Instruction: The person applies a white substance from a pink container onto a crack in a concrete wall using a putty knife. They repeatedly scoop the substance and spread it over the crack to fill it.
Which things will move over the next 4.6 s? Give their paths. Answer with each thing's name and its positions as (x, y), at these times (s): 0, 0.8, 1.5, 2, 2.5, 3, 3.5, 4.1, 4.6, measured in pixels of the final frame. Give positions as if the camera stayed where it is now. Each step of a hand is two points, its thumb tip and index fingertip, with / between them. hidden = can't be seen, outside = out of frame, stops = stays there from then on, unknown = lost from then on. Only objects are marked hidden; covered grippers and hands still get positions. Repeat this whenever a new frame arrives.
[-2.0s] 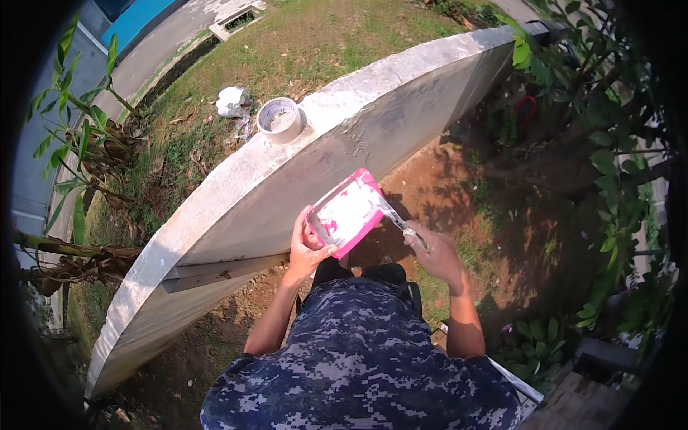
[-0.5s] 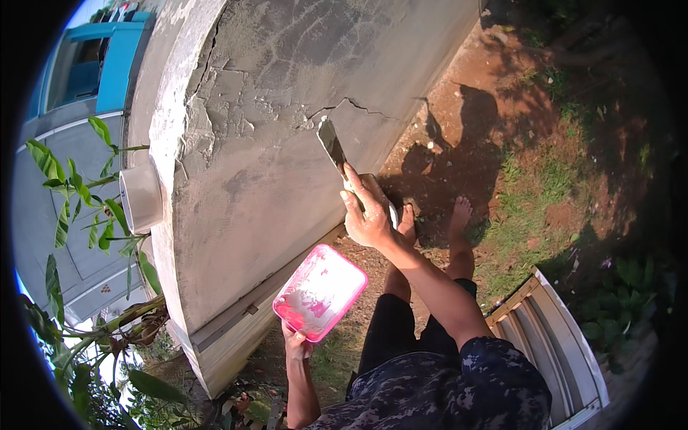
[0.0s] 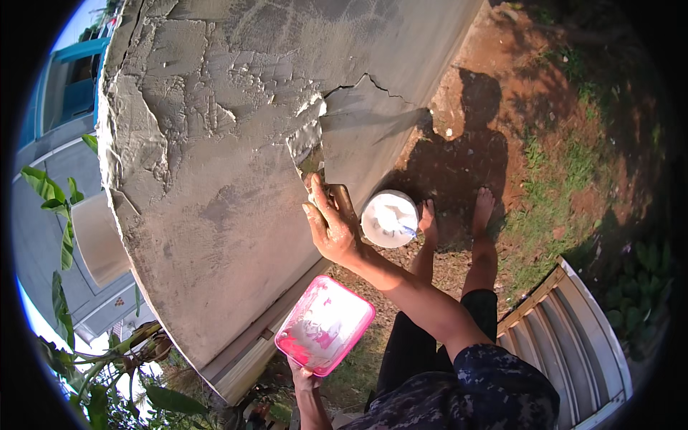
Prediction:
pink plastic container: (325, 326) (335, 328) (345, 333) (358, 330) (384, 301) (409, 281) (431, 276) (406, 229) (454, 219)
putty knife: (314, 175) (325, 132) (285, 201) (283, 193) (283, 245) (321, 240) (255, 201) (493, 229) (511, 225)
left hand: (310, 370)/(296, 329) (318, 365)/(304, 328) (331, 356)/(318, 324) (346, 354)/(331, 321) (362, 346)/(346, 312) (386, 333)/(362, 298) (423, 339)/(390, 306) (413, 288)/(354, 238) (457, 288)/(394, 230)
right hand: (311, 208)/(317, 173) (305, 184)/(328, 143) (268, 248)/(290, 201) (271, 238)/(292, 188) (278, 272)/(280, 223) (325, 280)/(323, 239) (257, 261)/(262, 203) (520, 249)/(512, 226) (525, 241)/(531, 229)

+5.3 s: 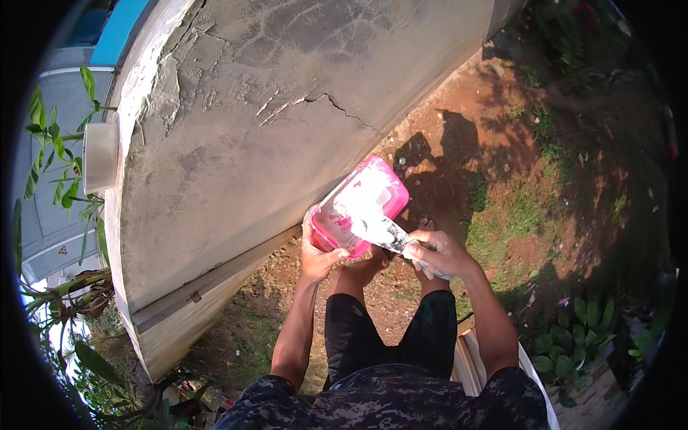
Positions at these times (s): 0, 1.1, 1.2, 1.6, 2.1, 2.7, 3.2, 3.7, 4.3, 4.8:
pink plastic container: (358, 209) (292, 230) (290, 234) (289, 237) (293, 229) (294, 231) (294, 232) (297, 230) (306, 225) (305, 227)
putty knife: (402, 243) (299, 110) (294, 121) (313, 94) (309, 125) (316, 98) (314, 107) (304, 117) (343, 107) (311, 105)
left hand: (350, 252)/(317, 206) (302, 269)/(282, 246) (300, 273)/(281, 250) (300, 274)/(281, 254) (301, 268)/(281, 245) unknown
right hand: (411, 248)/(404, 247) (296, 148)/(303, 121) (291, 158)/(298, 130) (306, 127)/(314, 100) (305, 149)/(311, 123) (314, 135)/(323, 111) (313, 142)/(317, 117) (305, 146)/(306, 122) (353, 116)/(339, 110) (302, 134)/(319, 108)

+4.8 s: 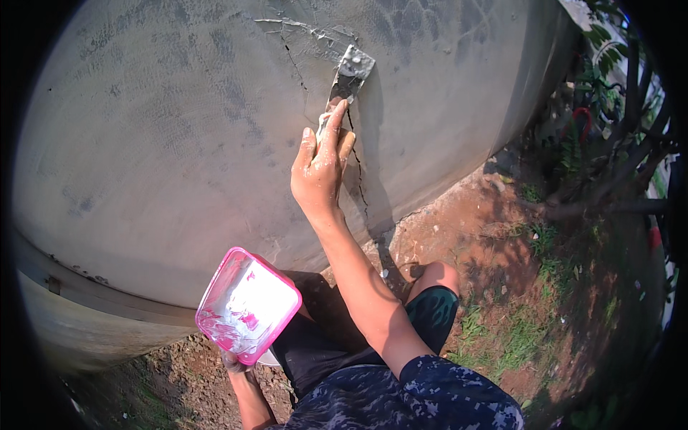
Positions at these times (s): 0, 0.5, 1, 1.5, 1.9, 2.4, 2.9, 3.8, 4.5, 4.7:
pink plastic container: (248, 305) (240, 306) (232, 312) (226, 318) (222, 315) (223, 312) (232, 311) (239, 309) (253, 304) (257, 306)
putty knife: (341, 97) (313, 146) (349, 142) (322, 135) (318, 177) (306, 167) (315, 140) (318, 111) (363, 50) (338, 72)
right hand: (309, 136)/(348, 106) (289, 187)/(325, 152) (351, 153)/(346, 141) (328, 141)/(307, 150) (325, 175)/(313, 185) (312, 155)/(298, 171) (314, 140)/(303, 155) (313, 125)/(316, 136) (366, 63)/(376, 60) (334, 76)/(347, 79)

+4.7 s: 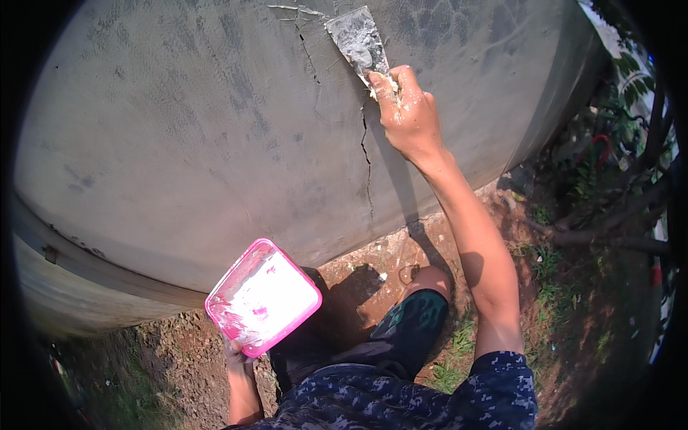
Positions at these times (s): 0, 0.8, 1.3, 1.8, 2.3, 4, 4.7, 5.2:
pink plastic container: (262, 298) (272, 291) (279, 286) (315, 274) (328, 279) (307, 272) stops
putty knife: (377, 75) (369, 133) (364, 245) (350, 290) (348, 301) (391, 49) (369, 40) (400, 37)
right hand: (374, 79)/(386, 84) (368, 145)/(374, 149) (365, 257)/(364, 234) (370, 300)/(356, 282) (363, 312)/(353, 294) (419, 57)/(375, 39) (419, 66)/(373, 43) (422, 47)/(382, 23)

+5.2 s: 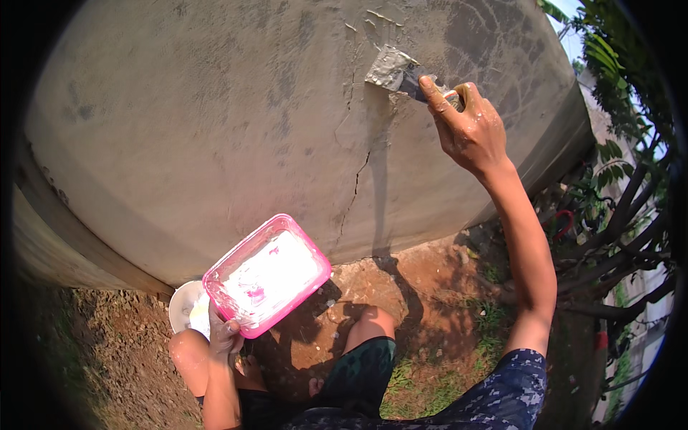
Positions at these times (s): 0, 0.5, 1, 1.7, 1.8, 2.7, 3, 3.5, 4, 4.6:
pink plastic container: (267, 275) (255, 284) (256, 250) (285, 232) (288, 233) (280, 267) (291, 275) (311, 300) (297, 292) (297, 296)
putty knife: (421, 86) (418, 65) (385, 169) (313, 287) (317, 292) (366, 227) (400, 111) (397, 83) (405, 93) (412, 94)
left hand: (235, 325)/(227, 277) (234, 335)/(218, 292) (252, 308)/(206, 249) (287, 312)/(233, 247) (296, 309)/(250, 251) (273, 315)/(240, 267) (287, 334)/(241, 282) (314, 373)/(265, 324) (289, 348)/(254, 313) (286, 358)/(256, 321)
right hand: (435, 99)/(414, 70) (424, 80)/(411, 53) (406, 201)/(395, 175) (320, 290)/(315, 285) (324, 289)/(321, 292) (380, 239)/(356, 218) (414, 127)/(399, 110) (418, 95)/(397, 79) (417, 101)/(400, 87) (432, 111)/(416, 95)

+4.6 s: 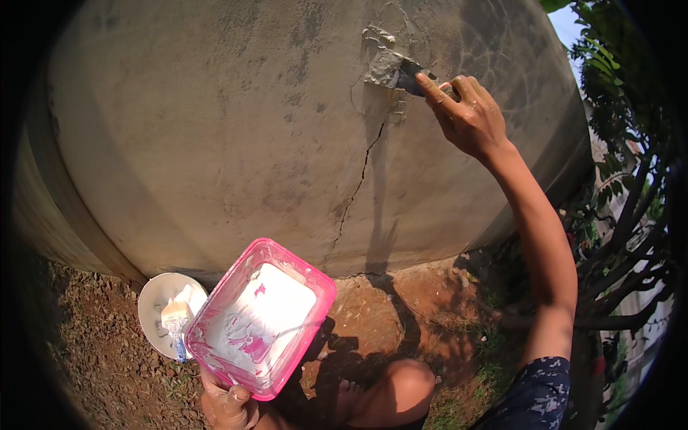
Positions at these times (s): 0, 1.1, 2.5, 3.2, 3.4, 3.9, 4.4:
putty knife: (417, 80) (414, 63) (424, 107) (408, 95) (424, 117) (391, 133) (412, 111)
right hand: (441, 103)/(421, 78) (431, 98)/(418, 69) (419, 115)/(445, 135) (407, 108)/(432, 124) (417, 114)/(436, 133) (397, 153)/(384, 125) (436, 129)/(404, 112)

